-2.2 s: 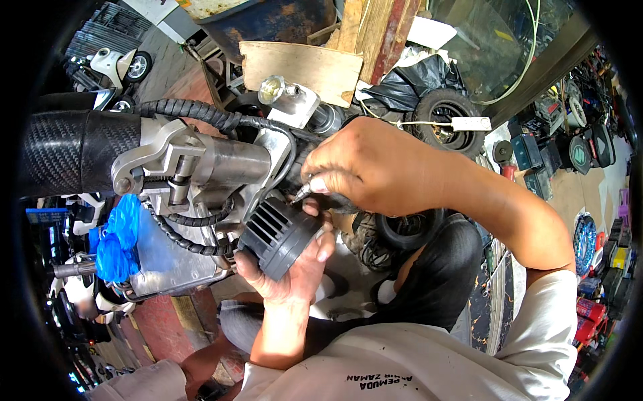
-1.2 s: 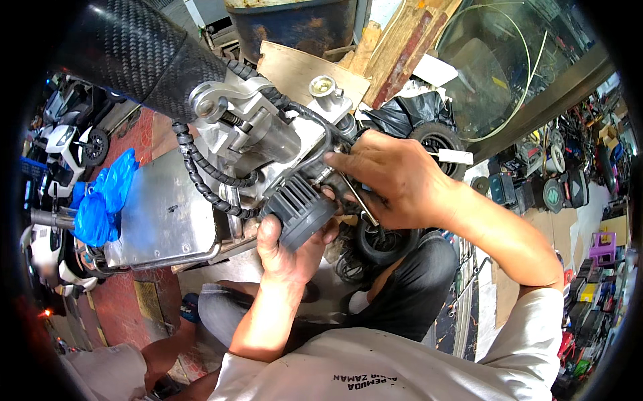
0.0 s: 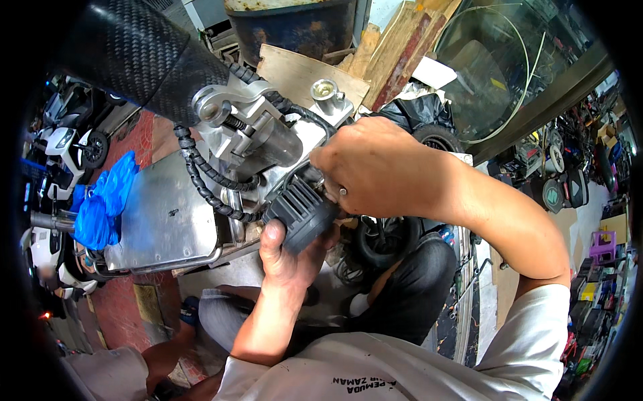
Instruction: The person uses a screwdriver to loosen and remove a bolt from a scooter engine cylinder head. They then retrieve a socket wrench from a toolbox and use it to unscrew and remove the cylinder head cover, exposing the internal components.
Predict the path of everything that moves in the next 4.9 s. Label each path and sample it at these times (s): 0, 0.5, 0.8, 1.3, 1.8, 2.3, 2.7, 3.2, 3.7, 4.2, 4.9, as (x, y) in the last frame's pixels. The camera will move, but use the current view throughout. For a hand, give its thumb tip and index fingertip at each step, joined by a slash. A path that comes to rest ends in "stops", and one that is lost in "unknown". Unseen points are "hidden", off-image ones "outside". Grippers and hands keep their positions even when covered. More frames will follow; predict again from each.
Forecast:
black finned round lamp housing: (300, 215) (309, 208) (306, 211) (307, 209) (308, 209) (311, 211) (307, 208) (295, 214) (305, 208) (304, 211) (347, 173)
small metal socket wrench: (343, 191) (370, 223) (371, 224) (372, 227) (332, 190) (355, 210) (372, 224) (366, 187) (353, 136) (370, 146) (420, 252)
left hand: (266, 228)/(310, 184) (252, 235)/(303, 183) (237, 238)/(291, 184) (256, 237)/(301, 187) (254, 226)/(298, 178) (249, 238)/(296, 182) (257, 236)/(301, 185) (284, 228)/(325, 181) (300, 215)/(333, 190) (288, 202)/(325, 171) (320, 189)/(356, 173)
right hand: (342, 182)/(347, 174) (335, 198)/(333, 175) (330, 199)/(326, 176) (339, 198)/(344, 182) (329, 180)/(339, 175) (332, 199)/(335, 181) (336, 197)/(338, 179) (349, 181)/(355, 170) (332, 155)/(341, 144) (354, 154)/(352, 141) (443, 259)/(407, 222)

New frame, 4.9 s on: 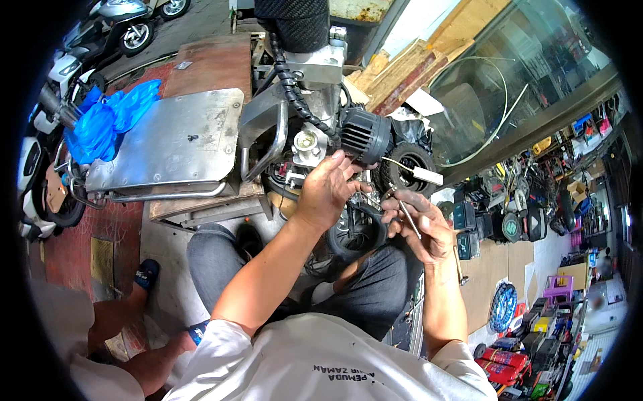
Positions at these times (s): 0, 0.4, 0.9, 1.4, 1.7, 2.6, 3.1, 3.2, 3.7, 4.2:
small metal socket wrench: (406, 213) (374, 197) (357, 177) (362, 187) (361, 179) (358, 156) (356, 153) (356, 159) (361, 163) (354, 159)
left hand: (336, 149)/(363, 146) (349, 161)/(363, 156) (334, 173)/(343, 181) (358, 172)/(360, 157) (406, 129)/(391, 104) (399, 118)/(384, 113) (388, 114)/(375, 107) (393, 110)/(377, 105) (403, 107)/(381, 104) (390, 117)/(377, 111)
right hand: (426, 215)/(396, 191) (392, 202)/(380, 187) (346, 185)/(355, 172) (355, 184)/(359, 170) (357, 177)/(362, 171) (347, 163)/(346, 183) (353, 162)/(348, 181) (347, 168)/(353, 181) (347, 169)/(368, 171) (340, 165)/(358, 182)

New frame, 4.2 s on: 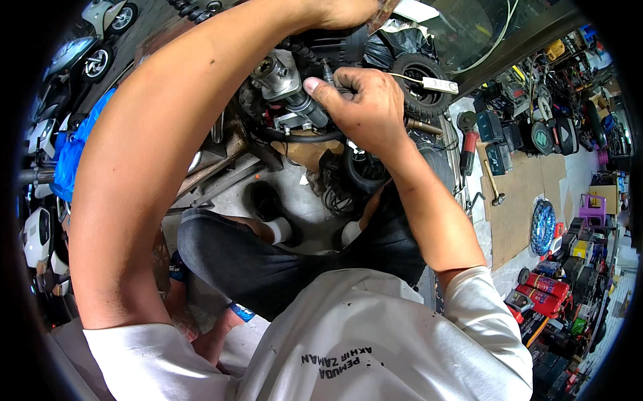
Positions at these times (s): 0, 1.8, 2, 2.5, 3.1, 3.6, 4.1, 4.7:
black finned round lamp housing: (340, 46) (344, 41) (346, 41) (347, 40) (342, 44) (340, 46) (316, 50) (323, 58)
small metal socket wrench: (329, 75) (332, 73) (337, 75) (336, 71) (330, 69) (326, 69) (309, 93) hidden
left hand: (364, 18)/(349, 19) (356, 3)/(337, 9) (364, 3)/(342, 8) outside/(343, 5) (356, 8)/(345, 13) (354, 9)/(347, 17) (344, 11)/(318, 18) (341, 22)/(321, 26)
right hand: (311, 87)/(345, 102) (313, 89)/(346, 92) (323, 88)/(355, 88) (318, 82)/(355, 94) (308, 86)/(343, 103) (309, 81)/(325, 108) (308, 74)/(298, 96) (335, 113)/(332, 131)

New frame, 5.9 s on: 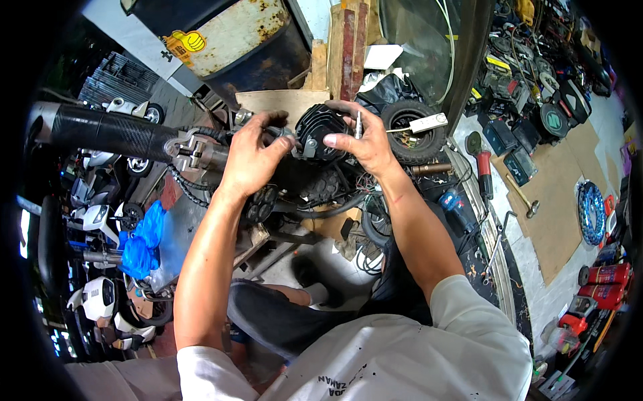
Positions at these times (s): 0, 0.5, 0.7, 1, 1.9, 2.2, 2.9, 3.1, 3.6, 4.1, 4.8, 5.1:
black finned lamp housing with metal bracket: (321, 131) (263, 157) (253, 162) (262, 168) (266, 173) (267, 172) (274, 169) (272, 169) (271, 171) (271, 171) (270, 162) (280, 159)
small metal socket wrench: (359, 125) (314, 193) (331, 181) (350, 154) (287, 144) (285, 145) (289, 145) (282, 146) (291, 144) (293, 139) (300, 113) (309, 115)
left hand: (289, 140)/(285, 123) (260, 150)/(280, 114) (221, 131)/(269, 115) (240, 131)/(265, 127) (249, 137)/(265, 130) (250, 137)/(265, 131) (259, 136)/(274, 131) (257, 136)/(273, 129) (256, 139)/(281, 126) (263, 139)/(288, 129) (249, 138)/(279, 121) (290, 151)/(282, 119)
right hand: (327, 141)/(329, 107) (275, 195)/(275, 142) (299, 181)/(287, 160) (318, 158)/(328, 158) (289, 152)/(287, 135) (288, 155)/(286, 137) (291, 154)/(290, 136) (286, 159)/(275, 134) (301, 158)/(312, 140) (295, 158)/(311, 155) (292, 125)/(305, 140) (307, 116)/(313, 130)

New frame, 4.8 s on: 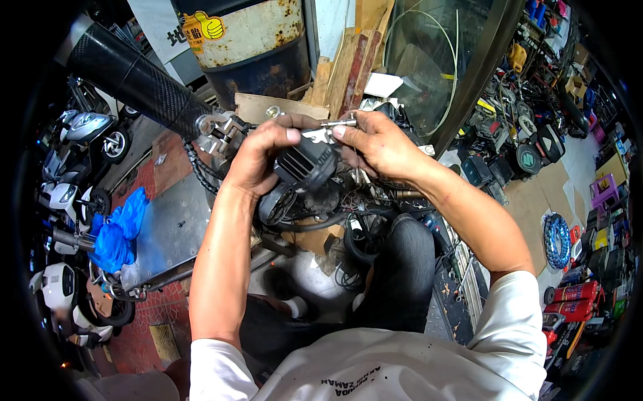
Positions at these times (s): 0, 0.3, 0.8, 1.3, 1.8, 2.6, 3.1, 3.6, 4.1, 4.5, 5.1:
black finned round lamp housing: (275, 207) (275, 207) (275, 207) (275, 207) (275, 207) (275, 207) (286, 168) (295, 150) (295, 172) (291, 179) (289, 176)
black finned lamp housing with metal bracket: (305, 163) (316, 162) (330, 164) (335, 155) (332, 156) (339, 142) (341, 145) (342, 147) (343, 150) (339, 161) (337, 160)
small metal socket wrench: (342, 123) (345, 127) (348, 117) (363, 109) (358, 105) hidden hidden hidden hidden hidden hidden
left hand: (296, 134)/(317, 126) (335, 156)/(319, 125) (333, 190)/(332, 131) (341, 183)/(299, 117) (339, 185)/(302, 121) (293, 110)/(292, 114) (365, 171)/(356, 165) (374, 149)/(366, 145) (381, 194)/(363, 186) (369, 205)/(353, 200) (365, 202)/(353, 195)
right hand: (333, 133)/(339, 150) (346, 128)/(342, 141) (343, 116)/(331, 116) (360, 109)/(347, 117) (354, 105)/(341, 116) (356, 116)/(335, 121) (361, 136)/(343, 142) (367, 143)/(348, 151) (356, 138)/(335, 146) (352, 137)/(330, 143) (351, 135)/(328, 142)

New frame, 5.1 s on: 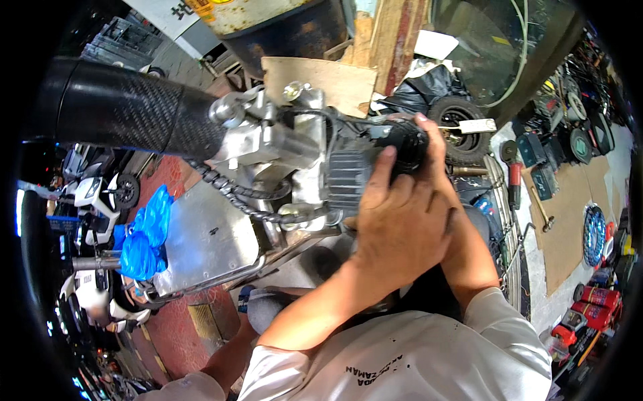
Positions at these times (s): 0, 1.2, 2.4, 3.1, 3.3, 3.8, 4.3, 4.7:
black finned round lamp housing: (355, 181) (367, 232) (367, 232) hidden hidden hidden hidden hidden
black finned lamp housing with metal bracket: (404, 142) (330, 134) (353, 156) (360, 172) (360, 178) (362, 185) (364, 195) (367, 191)
small metal socket wrench: hidden (424, 146) (412, 208) (416, 209) (414, 214) (398, 234) (412, 215) (422, 192)
left hand: (447, 212)/(435, 204) (323, 197)/(323, 86) (375, 206)/(329, 94) (388, 226)/(334, 108) (379, 223)/(345, 122) (380, 213)/(360, 132) (381, 226)/(374, 152) (386, 219)/(373, 144)
right hand: (421, 113)/(391, 119) (416, 151)/(414, 148) (402, 131)/(392, 142) (414, 137)/(392, 149) (415, 144)/(396, 158) (414, 146)/(405, 147) (394, 242)/(380, 187) (400, 235)/(387, 208)

